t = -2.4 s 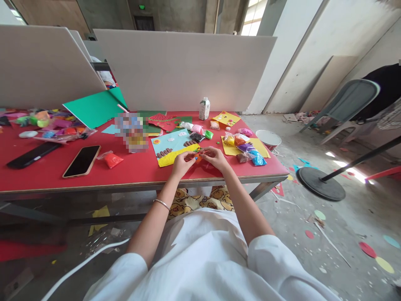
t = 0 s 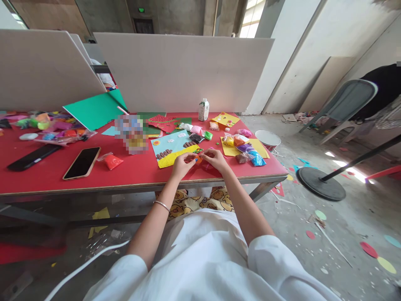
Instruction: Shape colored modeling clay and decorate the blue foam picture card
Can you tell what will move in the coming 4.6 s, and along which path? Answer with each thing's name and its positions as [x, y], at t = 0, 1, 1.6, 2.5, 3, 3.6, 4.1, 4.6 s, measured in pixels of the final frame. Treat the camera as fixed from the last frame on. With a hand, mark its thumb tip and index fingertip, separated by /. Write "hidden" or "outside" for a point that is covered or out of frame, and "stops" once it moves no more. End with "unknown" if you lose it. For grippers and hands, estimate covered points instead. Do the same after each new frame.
right hand: [200, 155]/[200, 156] [198, 157]/[199, 158] [198, 157]/[198, 155] [218, 148]/[215, 142] [215, 149]/[212, 148] [208, 146]/[211, 146] [201, 151]/[204, 149] [203, 150]/[206, 149]

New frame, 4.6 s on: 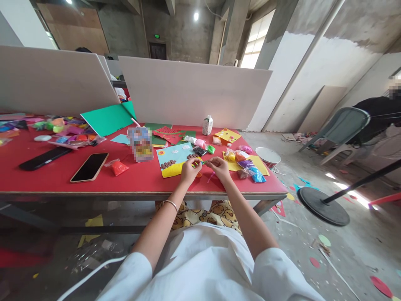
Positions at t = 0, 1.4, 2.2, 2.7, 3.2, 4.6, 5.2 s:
small bag of green clay: [211, 150] [210, 152] [203, 161] [204, 164] [209, 165] [217, 164] hidden
right hand: [207, 163]/[210, 162] [214, 156]/[210, 147] [208, 168]/[206, 163] [210, 169]/[210, 166] [210, 168]/[208, 167] [215, 166]/[217, 163] [207, 167]/[200, 162]

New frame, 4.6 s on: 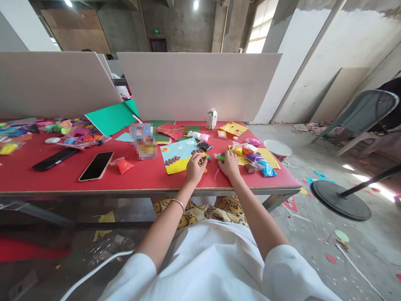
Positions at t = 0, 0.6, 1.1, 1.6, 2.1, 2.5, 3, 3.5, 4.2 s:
right hand: [220, 160]/[222, 157] [211, 162]/[204, 157] [211, 160]/[208, 160] [213, 160]/[210, 159] [212, 165]/[208, 165] [214, 161]/[210, 162] [212, 160]/[210, 159] stops

